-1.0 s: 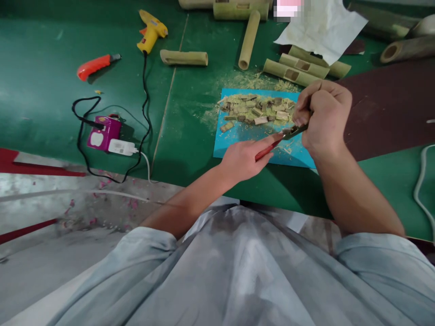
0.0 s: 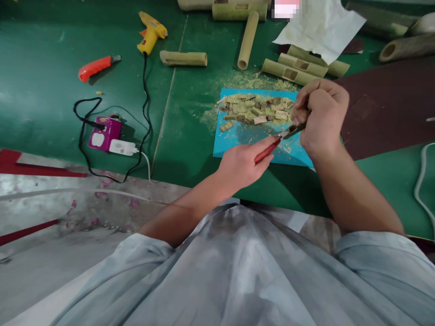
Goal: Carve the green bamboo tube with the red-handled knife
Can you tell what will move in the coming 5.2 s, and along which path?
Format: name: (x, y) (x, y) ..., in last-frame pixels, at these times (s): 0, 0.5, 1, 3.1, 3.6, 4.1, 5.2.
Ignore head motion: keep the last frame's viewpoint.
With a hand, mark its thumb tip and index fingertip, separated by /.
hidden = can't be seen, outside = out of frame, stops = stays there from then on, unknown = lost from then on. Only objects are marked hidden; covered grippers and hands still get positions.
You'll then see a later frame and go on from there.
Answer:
red-handled carving knife: (269, 149) (273, 145) (266, 143) (270, 150) (269, 146) (267, 138) (269, 141)
left hand: (270, 156)/(277, 137) (273, 151)/(277, 133) (265, 150)/(276, 132) (272, 155)/(275, 135) (271, 152)/(278, 132) (265, 144)/(278, 128) (267, 147)/(273, 130)
right hand: (303, 96)/(298, 107) (301, 85)/(298, 108) (300, 92)/(298, 109) (300, 85)/(298, 107) (301, 85)/(299, 107) (294, 97)/(297, 108) (295, 94)/(297, 107)

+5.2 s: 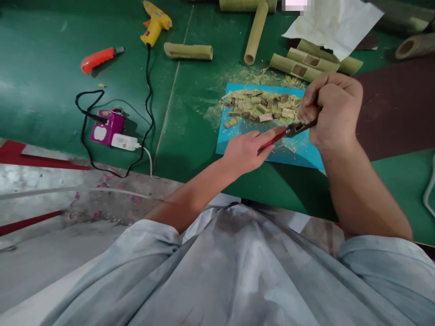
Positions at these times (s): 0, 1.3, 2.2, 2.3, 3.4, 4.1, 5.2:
red-handled carving knife: (274, 139) (265, 130) (279, 146) (279, 138) (280, 132) (280, 134) (277, 130)
green bamboo tube with slot: (302, 126) (309, 121) (314, 118) stops
left hand: (271, 146)/(278, 129) (273, 118)/(270, 124) (283, 148)/(294, 132) (284, 143)/(290, 130) (289, 137)/(299, 128) (291, 138)/(299, 130) (291, 143)/(294, 127)
right hand: (304, 91)/(306, 105) (307, 90)/(310, 98) (308, 91)/(309, 93) (306, 91)/(308, 95) (305, 90)/(308, 96) (306, 74)/(306, 96) (307, 89)/(306, 98)

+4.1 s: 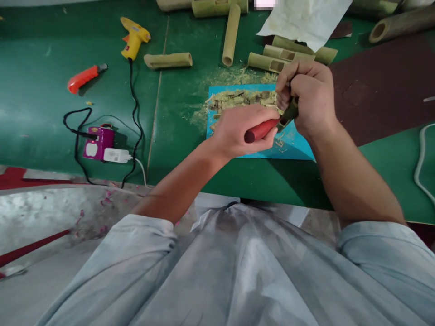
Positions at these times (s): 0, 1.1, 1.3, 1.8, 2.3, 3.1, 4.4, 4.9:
red-handled carving knife: (262, 129) (257, 126) (257, 131) (263, 142) (264, 124) (264, 121) (261, 139) (263, 147)
left hand: (274, 133)/(280, 123) (272, 138)/(274, 122) (270, 139)/(276, 122) (274, 142)/(277, 128) (277, 128)/(278, 121) (279, 127)/(280, 122) (274, 145)/(276, 135) (267, 152)/(273, 136)
right hand: (275, 69)/(280, 90) (281, 83)/(281, 92) (288, 81)/(278, 86) (301, 49)/(283, 80) (293, 50)/(282, 82) (289, 60)/(280, 83) (290, 60)/(281, 83) (287, 75)/(280, 89)

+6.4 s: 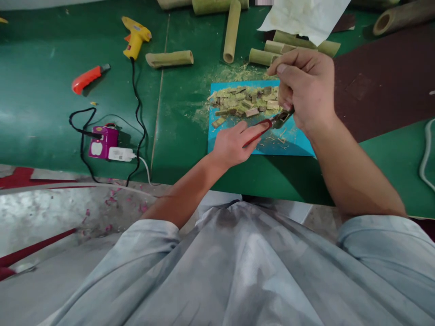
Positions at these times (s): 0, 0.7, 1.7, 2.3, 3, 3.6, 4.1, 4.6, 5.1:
red-handled carving knife: (258, 132) (255, 133) (236, 86) (242, 78) (236, 30) (223, 111) (229, 115) (223, 115) (219, 95)
green bamboo tube with slot: (284, 116) (287, 114) (292, 97) (280, 95) (288, 59) (264, 121) (274, 126) stops
left hand: (260, 139)/(264, 126) (259, 140)/(261, 125) (242, 104)/(247, 101) (263, 108)/(253, 97) (244, 45)/(246, 54) (217, 124)/(223, 128) (220, 128)/(227, 133) (215, 127)/(223, 131) (212, 110)/(222, 111)
right hand: (274, 69)/(275, 77) (277, 72)/(274, 76) (342, 30)/(344, 26) (339, 26)/(314, 43) (287, 79)/(290, 79) (274, 128)/(273, 126) (335, 91)/(350, 75) unknown

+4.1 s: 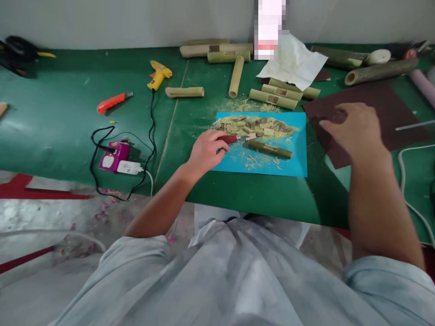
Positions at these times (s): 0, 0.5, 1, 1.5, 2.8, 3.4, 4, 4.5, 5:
red-handled carving knife: (230, 139) (224, 138) (222, 122) (227, 108) stops
small brown sandpaper piece: (338, 119) (337, 121) (337, 124) (300, 117) (263, 133) (263, 138) (263, 135) (257, 146) (262, 137)
left hand: (221, 149)/(227, 153) (217, 148)/(224, 152) (215, 133)/(224, 135) (217, 120)/(223, 120) (256, 136)/(262, 124) (259, 138)/(259, 137) (261, 136)/(259, 131) (255, 140)/(256, 143) (264, 141)/(263, 135)

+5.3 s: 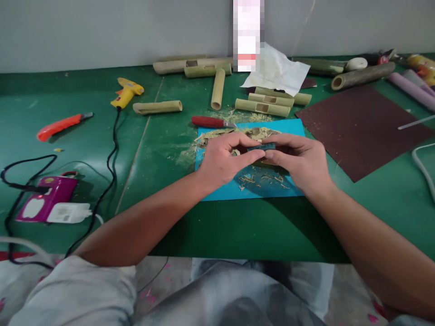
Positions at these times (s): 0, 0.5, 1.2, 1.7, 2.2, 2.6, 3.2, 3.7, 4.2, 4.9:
small brown sandpaper piece: (262, 148) (263, 150) (266, 159) (264, 159) (263, 158) (263, 149) (260, 152) (262, 150) (262, 149) (267, 151)
left hand: (264, 152)/(259, 151) (262, 153)/(259, 155) (263, 154)/(261, 160) (262, 151)/(256, 163) (261, 149)/(252, 161) (259, 144)/(255, 152) (255, 141)/(247, 155) (257, 142)/(257, 148) (256, 137)/(257, 138) (265, 142)/(266, 139)
right hand: (262, 153)/(261, 144) (263, 155)/(263, 148) (268, 152)/(277, 162) (266, 154)/(277, 163) (267, 150)/(278, 162) (266, 151)/(272, 163) (262, 155)/(272, 163) (267, 153)/(271, 161) (264, 149)/(267, 155) (270, 151)/(275, 162)

